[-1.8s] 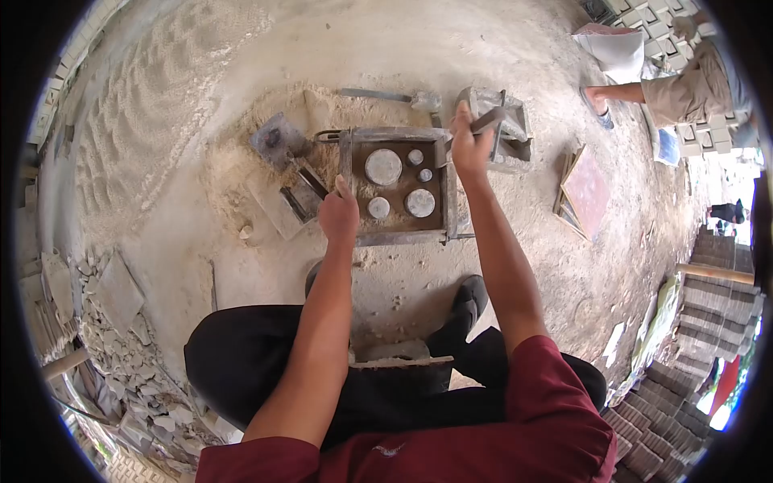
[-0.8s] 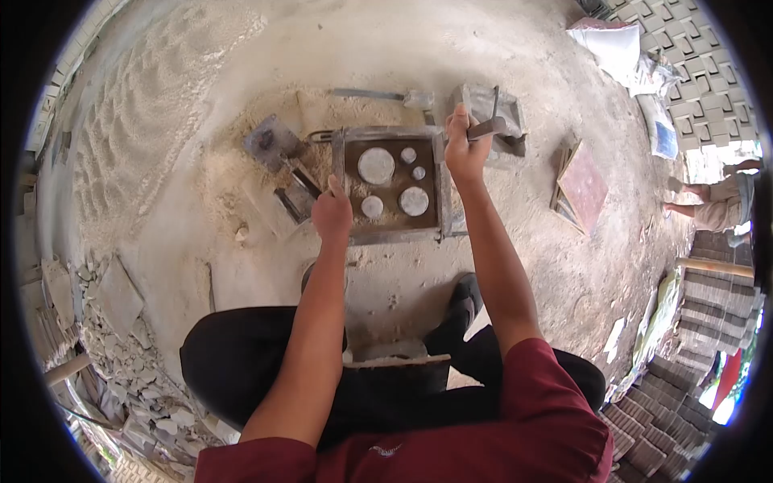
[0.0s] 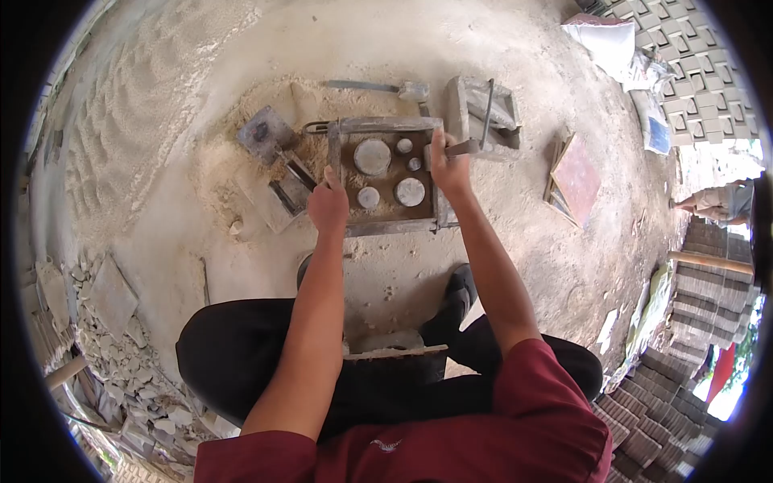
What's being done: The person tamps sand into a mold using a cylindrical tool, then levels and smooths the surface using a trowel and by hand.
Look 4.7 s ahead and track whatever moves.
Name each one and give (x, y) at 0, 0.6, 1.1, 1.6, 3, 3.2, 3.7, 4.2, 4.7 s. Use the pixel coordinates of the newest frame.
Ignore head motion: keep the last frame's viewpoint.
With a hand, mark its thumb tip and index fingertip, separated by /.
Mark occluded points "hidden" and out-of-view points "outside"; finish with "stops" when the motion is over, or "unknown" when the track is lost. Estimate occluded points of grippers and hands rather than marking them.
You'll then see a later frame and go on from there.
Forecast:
cylindrical hammer-like tamping tool: (454, 150) (451, 165) (458, 191) (462, 213) (445, 114) (438, 115) (428, 107) (370, 99) (368, 97)
right hand: (443, 129)/(440, 152) (437, 145)/(438, 164) (441, 166)/(442, 184) (445, 187)/(442, 205) (438, 88)/(433, 114) (436, 87)/(432, 115) (419, 77)/(418, 105) (357, 82)/(365, 109) (347, 83)/(352, 112)

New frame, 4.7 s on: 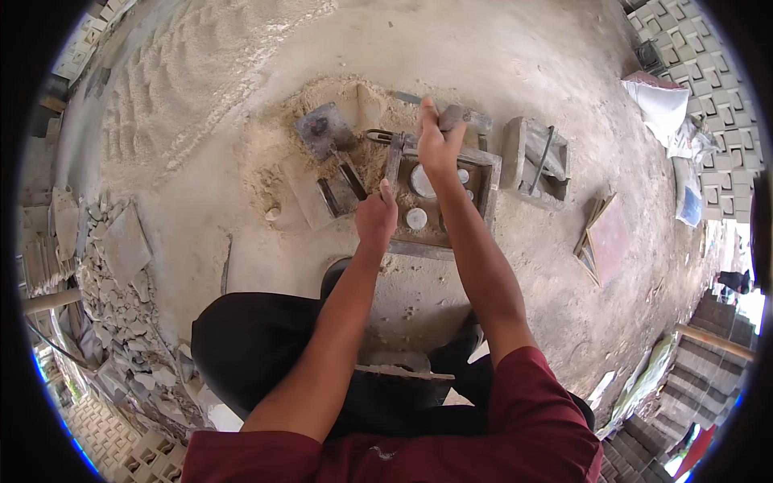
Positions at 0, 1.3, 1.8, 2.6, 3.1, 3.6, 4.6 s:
cylindrical hammer-like tamping tool: (444, 124) (486, 139) (514, 151) (513, 147) (455, 127) (449, 148) (455, 168)
left hand: (385, 183)/(385, 205) (388, 180)/(386, 204) (386, 181)/(384, 201) (386, 179)/(386, 202) (383, 184)/(383, 208) (380, 185)/(384, 211) (350, 191)/(366, 208)
right hand: (427, 104)/(426, 135) (474, 111)/(471, 139) (502, 124)/(500, 151) (516, 119)/(502, 134) (443, 97)/(440, 126) (446, 119)/(449, 150) (417, 141)/(417, 161)

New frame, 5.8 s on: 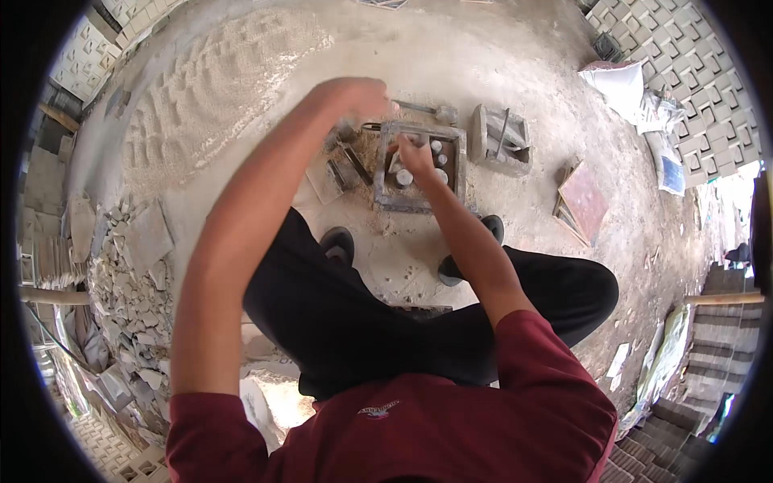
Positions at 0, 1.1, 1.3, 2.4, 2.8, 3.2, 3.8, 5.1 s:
cylindrical hammer-like tamping tool: (413, 142) (419, 151) (411, 153) (392, 110) (413, 101) (412, 110) (410, 146) (442, 158)
left hand: (394, 108)/(377, 106) (357, 175)/(376, 150) (358, 168)/(378, 148) (355, 170)/(360, 156) (358, 161)/(361, 150) (359, 168)/(358, 157) stops
right hand: (403, 122)/(398, 137) (403, 134)/(397, 153) (395, 135)/(394, 155) (381, 96)/(391, 112) (401, 80)/(401, 100) (401, 93)/(402, 116) (394, 128)/(398, 147) (442, 136)/(445, 154)

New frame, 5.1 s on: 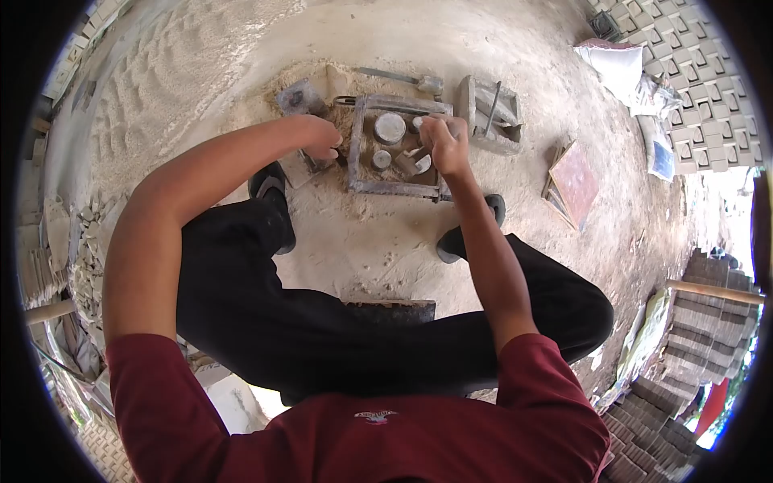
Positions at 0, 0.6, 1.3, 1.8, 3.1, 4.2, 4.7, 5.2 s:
cylindrical hammer-like tamping tool: (428, 146) (392, 129) (406, 123) (421, 129) (425, 146) (447, 128) hidden hidden
flat rectangular trowel with handle: (309, 164) (309, 164) (309, 164) (309, 164) (309, 164) (309, 164) (285, 145) (268, 149)
left hand: (334, 155)/(332, 145) (335, 164)/(330, 152) (328, 157)/(322, 147) (337, 148)/(329, 139) (395, 128)/(402, 117) (315, 131)/(302, 118) (304, 143)/(305, 154) (260, 137)/(269, 144)
right hand: (428, 119)/(431, 142) (376, 121)/(392, 134) (401, 114)/(396, 126) (429, 109)/(406, 103) (422, 166)/(436, 176) (447, 113)/(449, 112) (310, 145)/(315, 138) (278, 136)/(290, 148)

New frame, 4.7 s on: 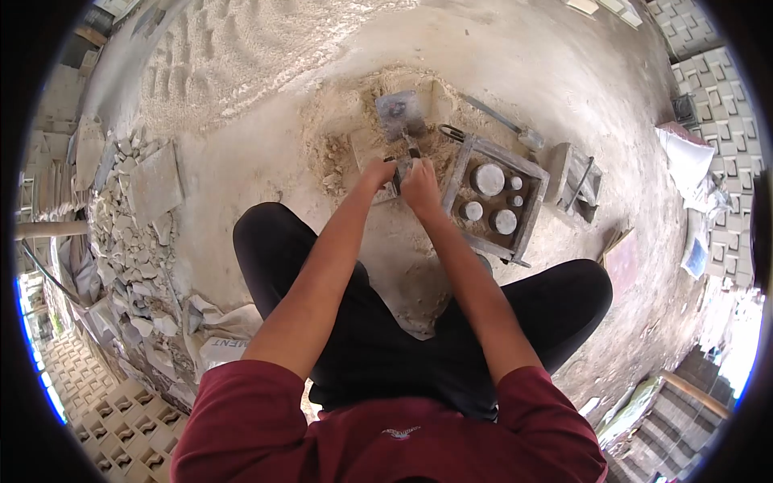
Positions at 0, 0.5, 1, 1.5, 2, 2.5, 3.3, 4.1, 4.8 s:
flat rectangular trowel with handle: (384, 167) (365, 168) (364, 153) (336, 151) (321, 153) (380, 186) (565, 271) (539, 263) (538, 298)
left hand: (397, 162)/(393, 172) (350, 139)/(358, 149) (341, 141)/(345, 144) (308, 165)/(306, 171) (269, 154)/(270, 154) (330, 105)/(326, 109) (536, 202)/(536, 171) (509, 168)/(499, 159) (523, 188)/(514, 178)
right hand: (407, 171)/(413, 163) (375, 151)/(384, 165) (382, 141)/(376, 157) (335, 153)/(347, 160) (319, 164)/(330, 168) (368, 166)/(387, 172) (530, 228)/(534, 237) (501, 214)/(509, 222) (507, 255)/(511, 269)

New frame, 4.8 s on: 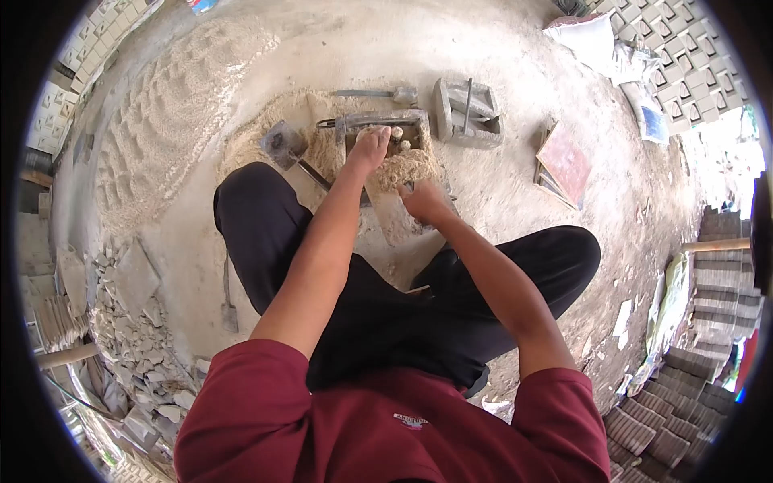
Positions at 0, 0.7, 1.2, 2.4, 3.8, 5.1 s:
flat rectangular trowel with handle: (407, 193) (388, 180) (446, 171) (484, 130) (503, 137) (454, 127)
left hand: (388, 129)/(384, 128) (348, 127)/(347, 133) (375, 150)/(366, 152) (421, 165)/(413, 140) (421, 194)/(428, 172) (360, 171)/(356, 157)
right hand: (396, 187)/(415, 200) (382, 167)/(399, 181) (440, 151)/(453, 170) (476, 112)/(495, 118) (496, 117)/(508, 123) (438, 112)/(458, 120)

